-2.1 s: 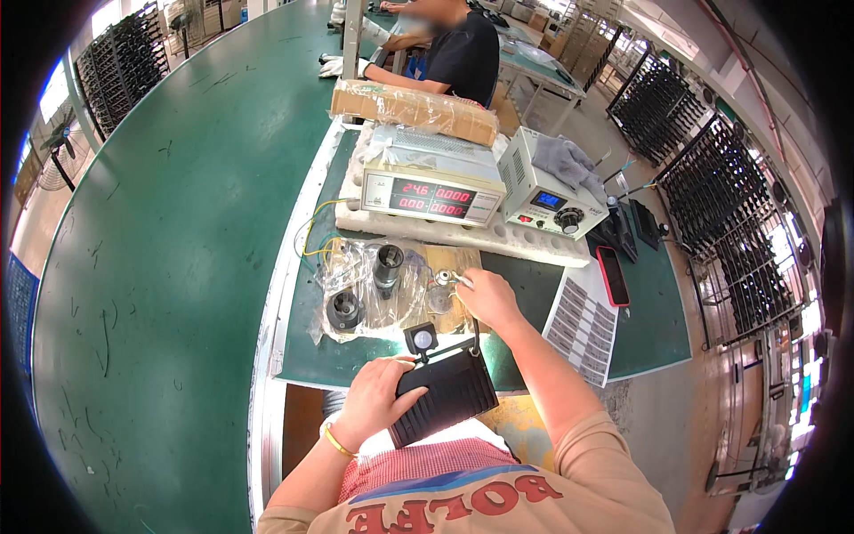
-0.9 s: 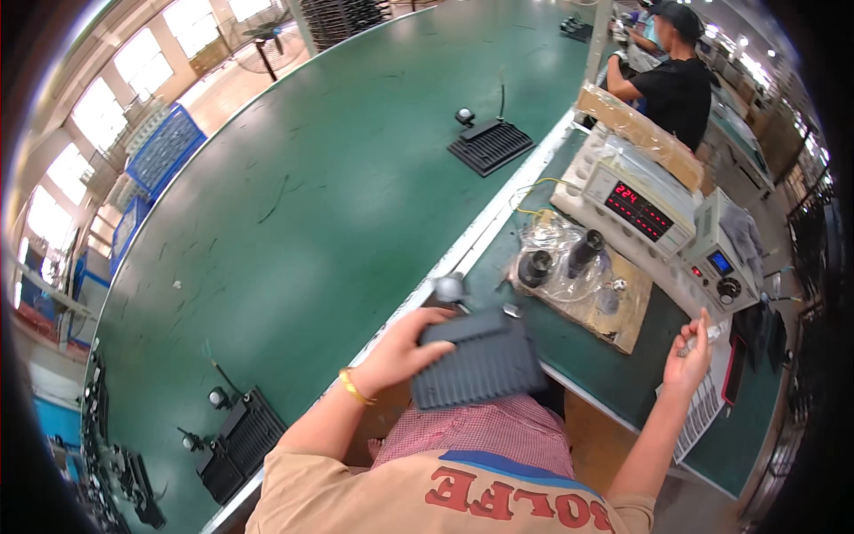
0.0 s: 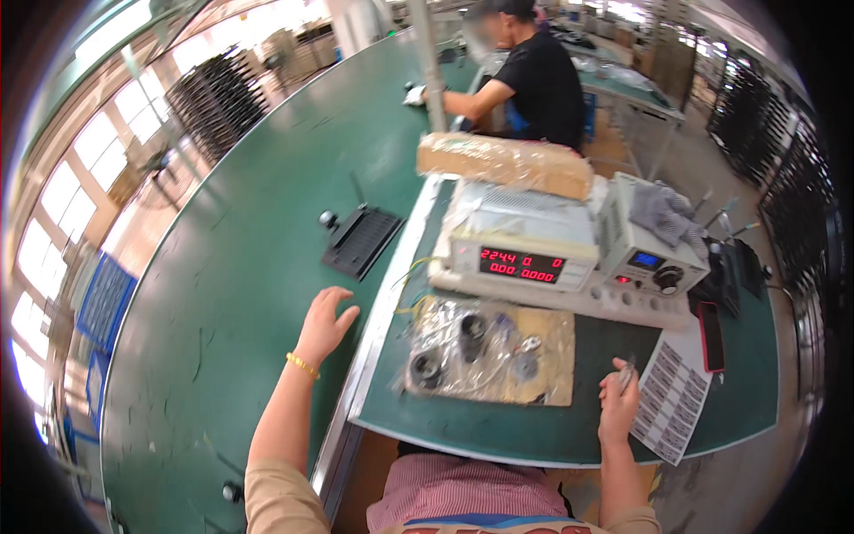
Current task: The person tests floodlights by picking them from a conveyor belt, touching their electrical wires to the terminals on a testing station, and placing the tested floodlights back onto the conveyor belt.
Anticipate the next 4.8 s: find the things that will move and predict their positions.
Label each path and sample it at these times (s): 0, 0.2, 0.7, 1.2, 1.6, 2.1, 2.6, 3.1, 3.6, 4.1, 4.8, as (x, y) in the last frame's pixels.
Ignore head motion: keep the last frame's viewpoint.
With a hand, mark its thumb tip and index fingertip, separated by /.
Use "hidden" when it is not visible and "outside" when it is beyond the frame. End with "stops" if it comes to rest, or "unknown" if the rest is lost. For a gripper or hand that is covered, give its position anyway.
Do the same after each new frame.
black floodlight with motion sensor: (362, 242) (368, 232) (320, 362) (306, 385) (478, 477) (509, 482) (512, 465) (511, 461) (512, 459) (513, 456) (350, 453)
small metal snips: (624, 376) (626, 379) (616, 381) (617, 380) (594, 391) (589, 382) (578, 357) hidden hidden hidden (603, 367)
left hand: (351, 311)/(344, 299) (367, 256)/(358, 246) (311, 376)/(306, 375) (282, 383)/(270, 381) (448, 466)/(436, 446) (492, 463)/(481, 445) (500, 454)/(487, 432) stops
right hand: (614, 374)/(615, 363) (613, 378)/(613, 368) (602, 377)/(604, 381) (605, 371)/(597, 368) (569, 389)/(555, 381) (560, 391)/(557, 379) (559, 355)/(567, 355) (542, 357)/(552, 350) (544, 358)/(554, 356) (544, 358)/(554, 355) (596, 347)/(590, 339)

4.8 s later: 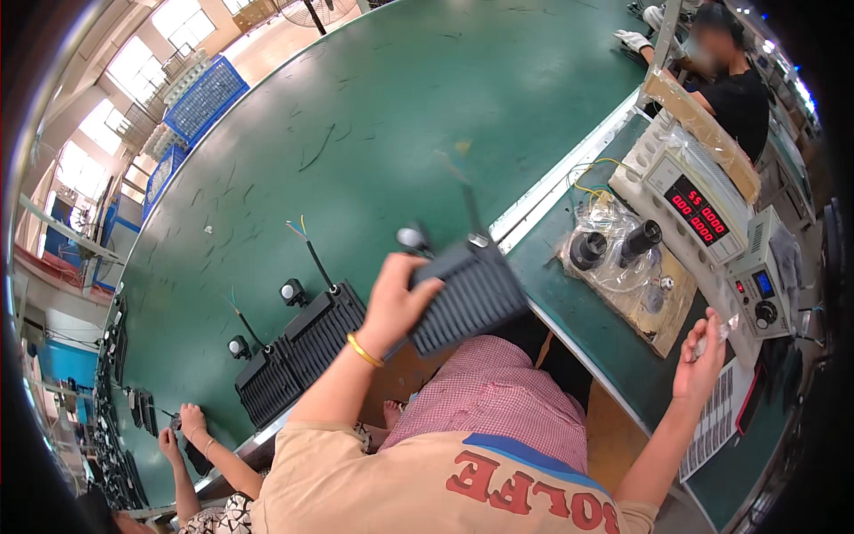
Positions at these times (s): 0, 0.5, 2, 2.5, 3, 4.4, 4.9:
black floodlight with motion sensor: (464, 296) (379, 273) (304, 310) stops
small metal snips: (709, 339) (661, 352) (416, 185) (418, 184) (419, 184) (441, 185) (686, 335)
left hand: (438, 287)/(425, 267) (356, 266)/(345, 259) (424, 202)/(434, 207) (425, 201)/(436, 205) (426, 202)/(437, 206) (449, 208)/(459, 212) (613, 254)/(614, 248)
right hand: (714, 318)/(710, 309) (655, 342)/(651, 336) unknown

